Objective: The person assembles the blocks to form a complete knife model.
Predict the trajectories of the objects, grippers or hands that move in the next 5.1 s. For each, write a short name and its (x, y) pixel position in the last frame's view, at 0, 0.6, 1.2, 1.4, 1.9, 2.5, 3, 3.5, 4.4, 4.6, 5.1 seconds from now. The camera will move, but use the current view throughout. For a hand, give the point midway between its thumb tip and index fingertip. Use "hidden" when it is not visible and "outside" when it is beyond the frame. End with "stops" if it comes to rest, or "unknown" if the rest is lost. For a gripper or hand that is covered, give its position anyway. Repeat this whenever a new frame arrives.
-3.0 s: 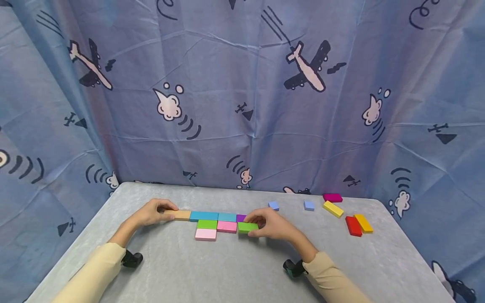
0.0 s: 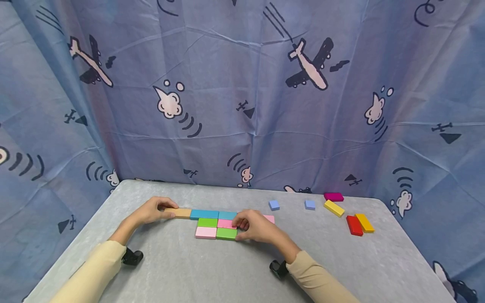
red rectangular block: (355, 225) (355, 225) (355, 225) (355, 225) (355, 225) (355, 225) (354, 224) (352, 223) (335, 225) (328, 226) (309, 225)
right hand: (242, 233) (258, 231) (308, 230) (321, 230) (354, 225) (362, 224) (361, 226) (358, 223) (341, 224) (334, 224) (312, 222)

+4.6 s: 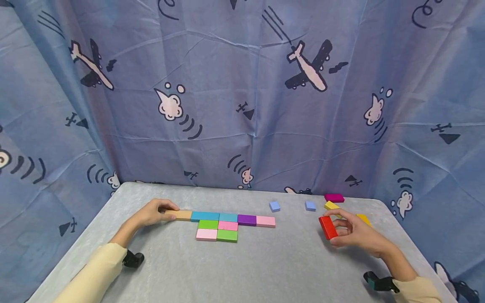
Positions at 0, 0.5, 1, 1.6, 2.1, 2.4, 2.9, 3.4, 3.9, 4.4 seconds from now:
red rectangular block: (328, 227) (310, 226) (284, 232) (253, 234) (229, 239) (219, 239) (210, 241) (205, 242) stops
right hand: (334, 225) (313, 223) (287, 233) (256, 235) (235, 239) (226, 240) (217, 242) (212, 243) stops

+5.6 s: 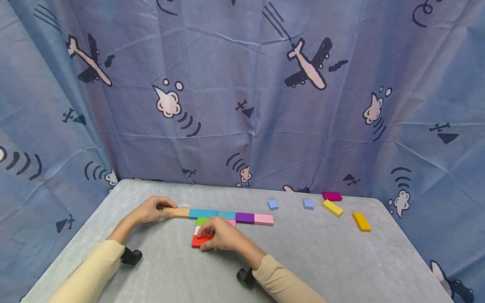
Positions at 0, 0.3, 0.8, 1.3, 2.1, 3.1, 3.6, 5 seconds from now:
golden yellow rectangular block: (361, 221) (361, 221) (361, 221) (361, 221) hidden (360, 220) (357, 219) (311, 229)
right hand: (208, 244) (209, 242) (239, 236) (289, 233) (355, 217) (363, 220) (360, 218) (316, 228)

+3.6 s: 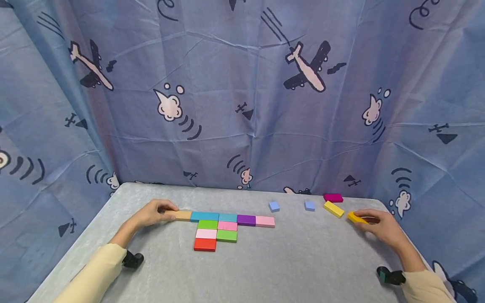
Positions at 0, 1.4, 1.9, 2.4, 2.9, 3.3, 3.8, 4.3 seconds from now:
golden yellow rectangular block: (358, 220) (313, 230) (288, 238) (261, 240) (239, 240) (229, 243) stops
right hand: (361, 219) (318, 229) (293, 236) (266, 240) (243, 241) (235, 245) (233, 246) (238, 244)

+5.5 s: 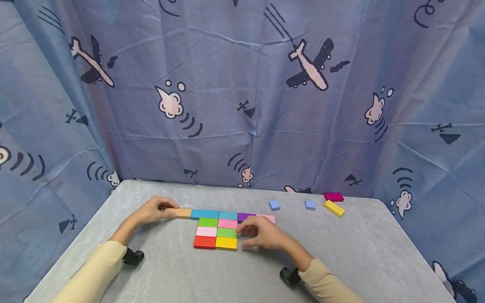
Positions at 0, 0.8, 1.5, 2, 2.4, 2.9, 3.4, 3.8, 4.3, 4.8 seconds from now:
pale yellow rectangular block: (334, 208) (334, 208) (334, 207) (334, 207) (334, 208) (333, 212) (323, 213) (314, 218) (302, 219) (282, 219)
right hand: (247, 239) (324, 219) (345, 208) (340, 210) (341, 210) (340, 213) (332, 214) (323, 219) (311, 220) (291, 219)

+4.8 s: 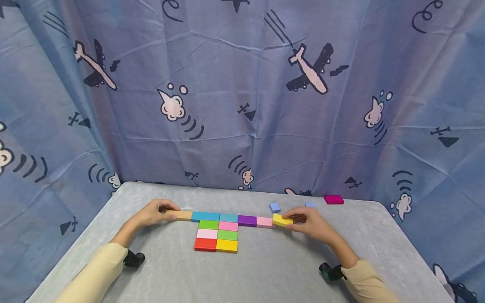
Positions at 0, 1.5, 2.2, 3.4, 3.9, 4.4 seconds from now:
pale yellow rectangular block: (283, 221) (249, 228) stops
right hand: (291, 222) (258, 228) (257, 230) (256, 230) (256, 229) (269, 224)

